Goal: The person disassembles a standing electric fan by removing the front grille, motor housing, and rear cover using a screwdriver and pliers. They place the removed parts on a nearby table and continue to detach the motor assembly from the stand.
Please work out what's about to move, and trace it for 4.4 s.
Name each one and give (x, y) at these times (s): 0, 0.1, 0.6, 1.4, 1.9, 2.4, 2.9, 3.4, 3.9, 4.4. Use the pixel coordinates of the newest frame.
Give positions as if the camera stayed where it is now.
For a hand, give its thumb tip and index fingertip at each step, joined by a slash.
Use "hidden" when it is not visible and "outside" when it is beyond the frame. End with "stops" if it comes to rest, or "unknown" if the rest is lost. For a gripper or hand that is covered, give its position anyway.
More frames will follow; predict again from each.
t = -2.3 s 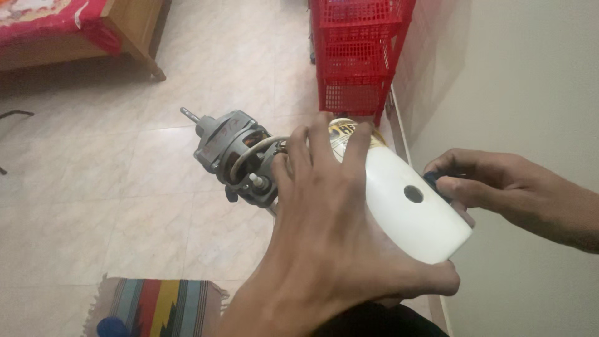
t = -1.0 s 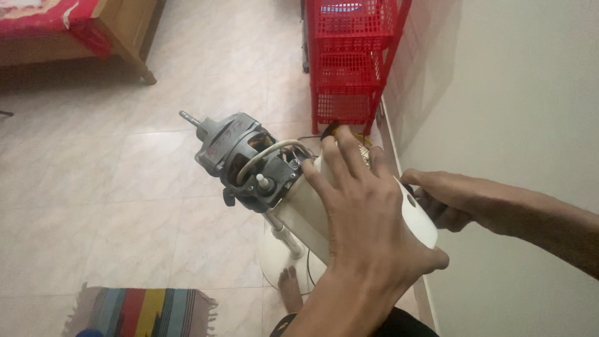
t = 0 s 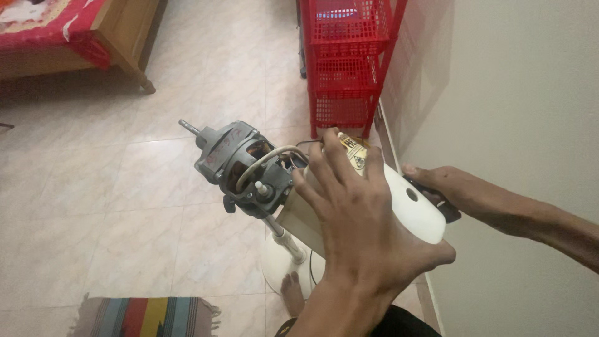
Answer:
white plastic fan motor cover: (379, 201) (379, 201) (378, 201) (356, 200) (334, 190) (319, 216) (318, 215) (323, 226) stops
grey fan motor on pedestal stand: (241, 167) (241, 167) (241, 167) (241, 167) (241, 167) (241, 167) (241, 167) (258, 177) (273, 151) (261, 159)
left hand: (438, 246)/(367, 160) (440, 243)/(367, 153) (427, 250)/(371, 152) (424, 260)/(384, 182) (412, 232)/(381, 191) (421, 220)/(368, 180) (384, 217)/(370, 197) (276, 225)/(291, 219) (291, 190)/(304, 187) (294, 194)/(308, 176)
right hand: (404, 164)/(423, 209) (412, 164)/(419, 206) (409, 167)/(421, 213) (410, 191)/(379, 204) (382, 190)/(355, 201) (371, 189)/(347, 198) (367, 174)/(359, 157) (301, 191)/(298, 181) (344, 161)/(340, 153) (330, 170)/(329, 154)

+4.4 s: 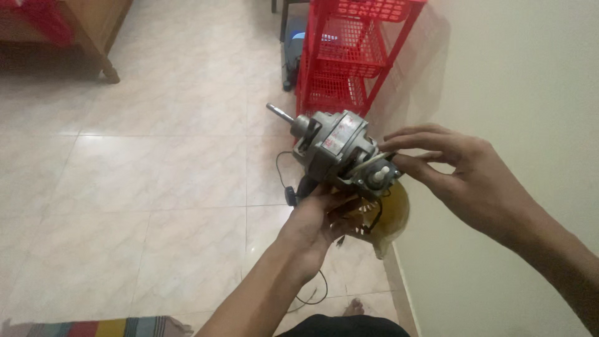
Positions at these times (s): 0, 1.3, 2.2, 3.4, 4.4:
grey fan motor on pedestal stand: (339, 148) (342, 150) (354, 148) (347, 147) (391, 156)
left hand: (344, 189)/(353, 173) (319, 187)/(330, 178) (272, 107)/(277, 116) (274, 118)/(268, 126) (285, 97)/(272, 107)
right hand: (396, 163)/(388, 150) (404, 167)/(386, 147) (377, 148)/(372, 123) (347, 200)/(369, 132) (394, 212)/(409, 141)

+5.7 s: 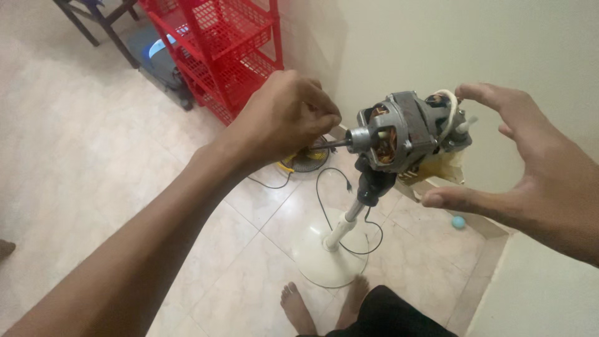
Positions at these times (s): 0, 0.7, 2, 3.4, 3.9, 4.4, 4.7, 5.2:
left hand: (335, 119)/(337, 115) outside/(32, 313) unknown
right hand: (423, 202)/(467, 90) (27, 334)/(24, 284) unknown

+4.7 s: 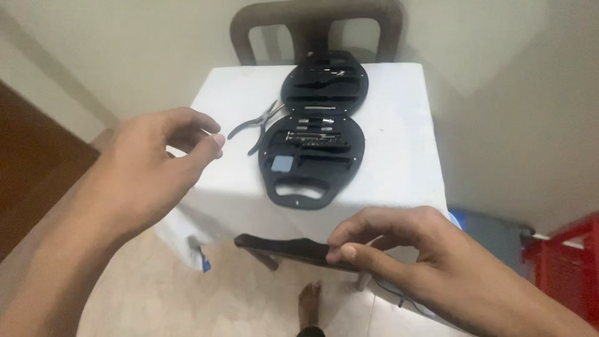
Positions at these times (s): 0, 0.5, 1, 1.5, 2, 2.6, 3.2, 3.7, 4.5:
black-handled needle-nose pliers: (262, 121) (234, 175) (261, 105) (522, 257) outside hidden hidden hidden hidden
left hand: (217, 139)/(214, 134) (240, 166)/(238, 162) (265, 95)/(261, 103) (571, 224)/(556, 247) outside unknown
right hand: (347, 254)/(347, 257) (243, 229)/(252, 238) (321, 198)/(322, 205) (460, 225)/(460, 214) outside unknown

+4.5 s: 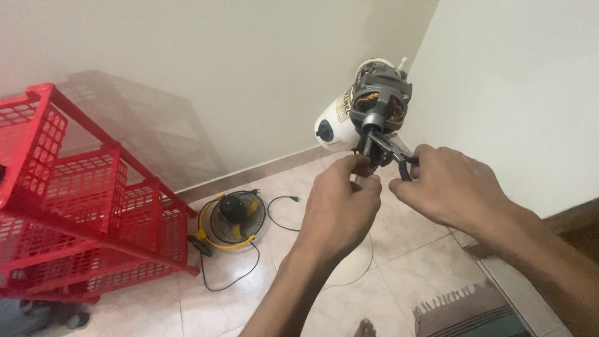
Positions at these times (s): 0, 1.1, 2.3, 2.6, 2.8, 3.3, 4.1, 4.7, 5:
black-handled needle-nose pliers: (401, 156) (420, 125) (403, 126) (398, 127) (395, 121) (393, 122) (389, 152) (412, 175) (419, 165)
left hand: (374, 178)/(370, 164) (364, 144)/(367, 143) (352, 130)/(344, 138) (352, 124)/(344, 140) (352, 122)/(346, 137) (360, 125)/(352, 138) (357, 149)/(348, 159) (345, 174)/(343, 183) (365, 182)/(352, 167)
right hand: (401, 190)/(425, 185) (436, 135)/(453, 141) (438, 140)/(434, 119) (430, 144)/(429, 120) (425, 136)/(420, 109) (417, 127)/(396, 116) (423, 168)/(396, 143) (423, 195)/(422, 175) (421, 192)/(421, 174)

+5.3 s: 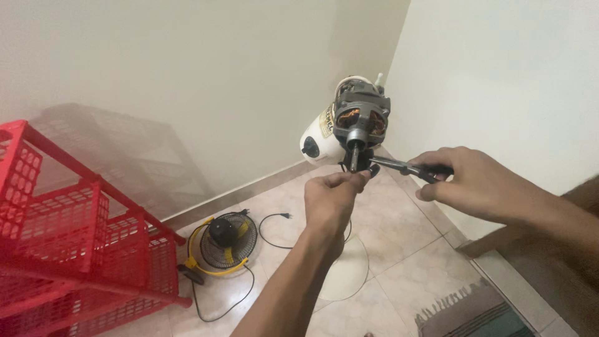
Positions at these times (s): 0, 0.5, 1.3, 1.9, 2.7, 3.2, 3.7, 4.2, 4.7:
black-handled needle-nose pliers: (412, 169) (403, 160) (398, 159) (395, 159) (385, 145) (394, 150) (385, 141) (388, 141) (392, 139)
left hand: (368, 173)/(365, 187) (332, 168)/(332, 170) (323, 147)/(324, 144) (338, 143)/(347, 150) (341, 149)/(349, 153) (340, 163)/(344, 168) (341, 168)/(346, 171) (341, 171)/(346, 179) (339, 173)/(343, 183)
right hand: (414, 195)/(417, 174) (409, 180)/(401, 168) (404, 180)/(401, 170) (393, 174)/(394, 174) (380, 152)/(384, 168) (396, 164)/(392, 168) (389, 150)/(387, 160) (401, 160)/(386, 158) (391, 151)/(387, 157)

